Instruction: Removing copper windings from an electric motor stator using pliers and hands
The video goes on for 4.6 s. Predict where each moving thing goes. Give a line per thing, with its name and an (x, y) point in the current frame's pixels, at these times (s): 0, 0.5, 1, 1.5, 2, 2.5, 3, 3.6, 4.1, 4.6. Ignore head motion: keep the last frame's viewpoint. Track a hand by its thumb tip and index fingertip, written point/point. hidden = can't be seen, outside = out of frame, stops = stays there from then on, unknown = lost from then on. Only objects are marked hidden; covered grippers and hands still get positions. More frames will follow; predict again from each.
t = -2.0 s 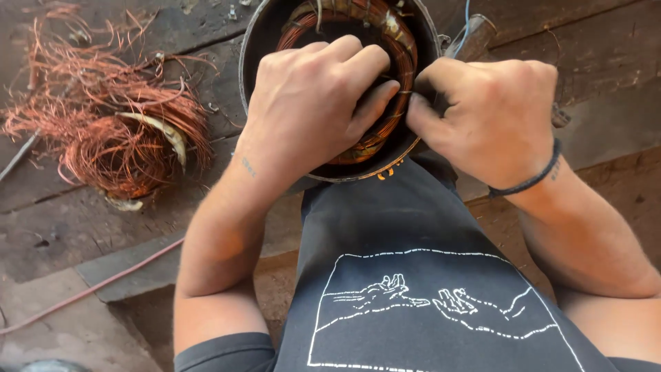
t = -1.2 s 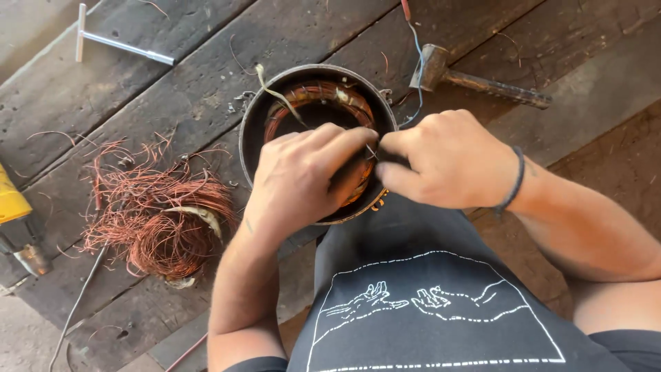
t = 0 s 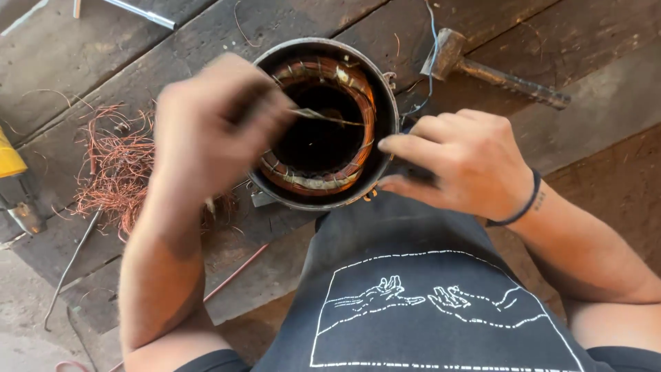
pale lacing string: (315, 115) (338, 117) (254, 94) (246, 94) (244, 85) (251, 91) (255, 96) (256, 97) (289, 109) (392, 195)
left hand: (284, 98)/(266, 105) (325, 133)/(324, 121) (340, 125)/(337, 135) (351, 116)/(343, 122) (356, 138)/(347, 126) (362, 155)/(357, 140) (366, 178)/(363, 155) (364, 161)/(362, 142) (367, 200)/(362, 190) (347, 237)/(323, 213)
right hand: (380, 181)/(387, 145) (368, 170)/(388, 137) (370, 155)/(383, 134) (382, 141)/(408, 146) (362, 170)/(385, 156) (380, 156)/(390, 146) (384, 171)/(387, 132) (378, 161)/(390, 153) (379, 178)/(380, 156) (426, 221)/(439, 203)

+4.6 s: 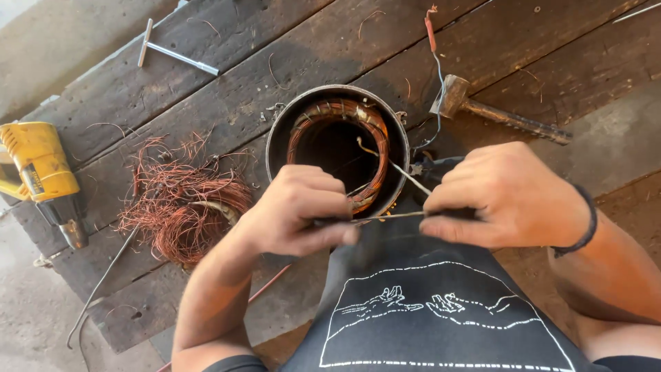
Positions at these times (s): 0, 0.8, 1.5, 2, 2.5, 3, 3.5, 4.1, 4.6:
round motor stator with copper windings: (338, 155) (334, 160) (318, 179) stops
pale lacing string: (398, 215) (312, 144) (312, 144) hidden hidden hidden hidden hidden hidden
left hand: (359, 244)/(339, 226) (277, 86)/(286, 82) (268, 229)/(254, 202) (335, 166)/(315, 167) (337, 187)/(320, 190) (342, 167)/(331, 171) (346, 166)/(328, 175) (345, 161)/(330, 170) (345, 167)/(335, 169)
right hand: (426, 235)/(438, 221) (387, 227)/(402, 141) (349, 141)/(310, 107) (376, 158)/(367, 146) (369, 156)/(362, 146) (368, 148)/(355, 149) (369, 145)/(354, 149) (378, 154)/(362, 145) (361, 166)/(356, 146)

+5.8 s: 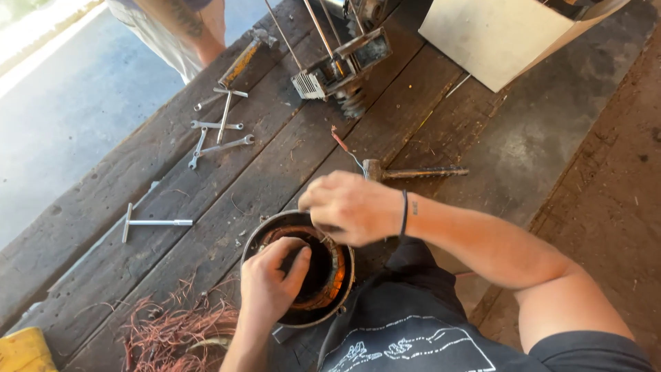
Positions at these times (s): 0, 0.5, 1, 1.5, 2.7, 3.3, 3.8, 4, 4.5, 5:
pale lacing string: hidden hidden hidden (304, 229) hidden (317, 248) (267, 283) (262, 285) (236, 294) (247, 290)
left hand: (306, 250)/(305, 247) (307, 252)/(306, 247) (310, 251)/(307, 245) (303, 249)/(300, 244) (329, 258)/(319, 240) (298, 309)/(281, 280) (255, 314)/(267, 305) (230, 306)/(245, 290) (126, 345)/(57, 367) (311, 254)/(303, 259)
right hand: (320, 232)/(324, 224) (331, 232)/(320, 226) (303, 229)/(305, 223) (318, 210)/(285, 216) (320, 234)/(322, 238) (333, 261)/(332, 262) (346, 254)/(337, 243) (333, 250)/(331, 230) (320, 261)/(326, 234) (318, 261)/(324, 236)

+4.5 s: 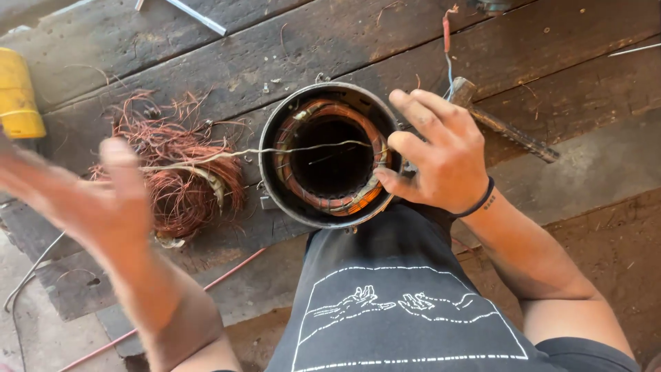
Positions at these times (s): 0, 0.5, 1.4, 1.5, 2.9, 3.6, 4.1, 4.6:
pale lacing string: (258, 151) (265, 149) (261, 149) (261, 149) (389, 182) (365, 197) (395, 230) hidden
left hand: (106, 137)/(1, 117) (363, 156)/(349, 155) (362, 159)/(356, 146) (364, 160)/(354, 150) (366, 162)/(357, 152) (300, 206)/(314, 203) unknown
right hand: (376, 173)/(396, 144) (370, 170)/(392, 144) (378, 173)/(395, 158) (386, 170)/(396, 152) (420, 208)/(434, 213) (427, 222)/(420, 190) (386, 212)/(386, 170) (376, 175)/(375, 141)

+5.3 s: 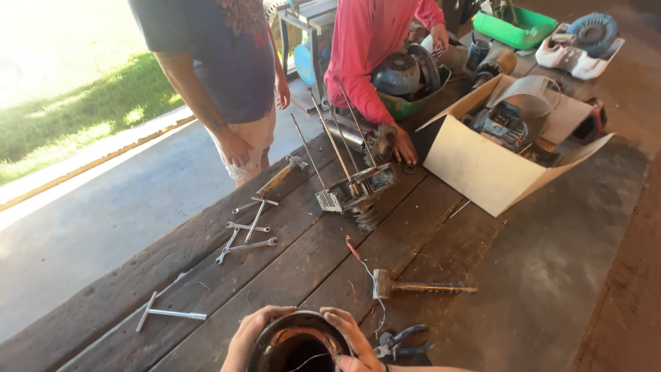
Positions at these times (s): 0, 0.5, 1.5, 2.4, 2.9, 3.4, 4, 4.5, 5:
round motor stator with copper windings: (299, 356) (286, 361) outside stops
blue-handled cutting pliers: (403, 343) (403, 343) (403, 327) (290, 323) (282, 332) (283, 329) (287, 336) (283, 329) (278, 324)
pale lacing string: (308, 361) (308, 361) outside outside outside outside outside outside outside
left hand: (260, 319)/(292, 314) outside/(249, 344) outside outside outside outside outside outside outside
right hand: (341, 352)/(327, 314) (309, 314)/(285, 307) (405, 342)/(406, 305) (299, 321)/(283, 274) (285, 330)/(272, 295) (287, 335)/(271, 285) (283, 330)/(281, 306) (283, 328)/(260, 282) (291, 325)/(270, 274)

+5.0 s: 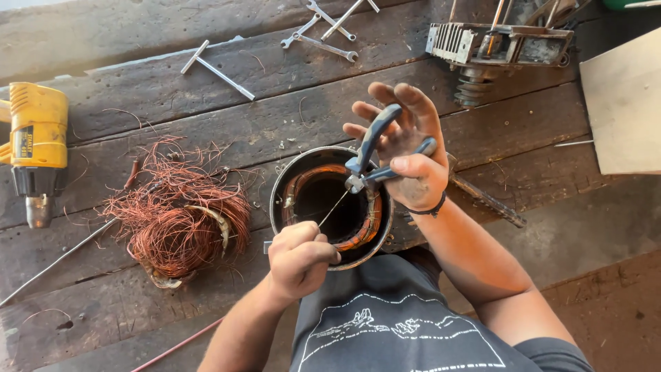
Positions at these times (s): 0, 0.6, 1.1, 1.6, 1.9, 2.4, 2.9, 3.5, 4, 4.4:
blue-handled cutting pliers: (380, 155) (365, 160) (376, 171) (376, 165) (374, 166) (394, 174) (418, 206) (415, 220) stops
pale lacing string: (332, 211) (329, 201) (329, 214) (329, 211) (330, 213) (312, 226) (271, 91) (264, 122) stops
left hand: (326, 238)/(338, 260) (333, 228)/(348, 241) (316, 241)/(334, 254) (319, 236)/(335, 255) (322, 236)/(333, 253) (291, 247)/(305, 257) (290, 102)/(275, 56) (353, 189)/(340, 191) (349, 191)/(339, 192) (358, 186)/(345, 183)
right hand: (394, 166)/(403, 89) (371, 143)/(377, 118) (388, 178)/(395, 122) (393, 172)/(399, 112) (392, 162)/(379, 101) (438, 165)/(430, 120) (438, 201)/(442, 185) (376, 189)/(370, 166) (374, 174)/(368, 171) (383, 181)/(374, 170)

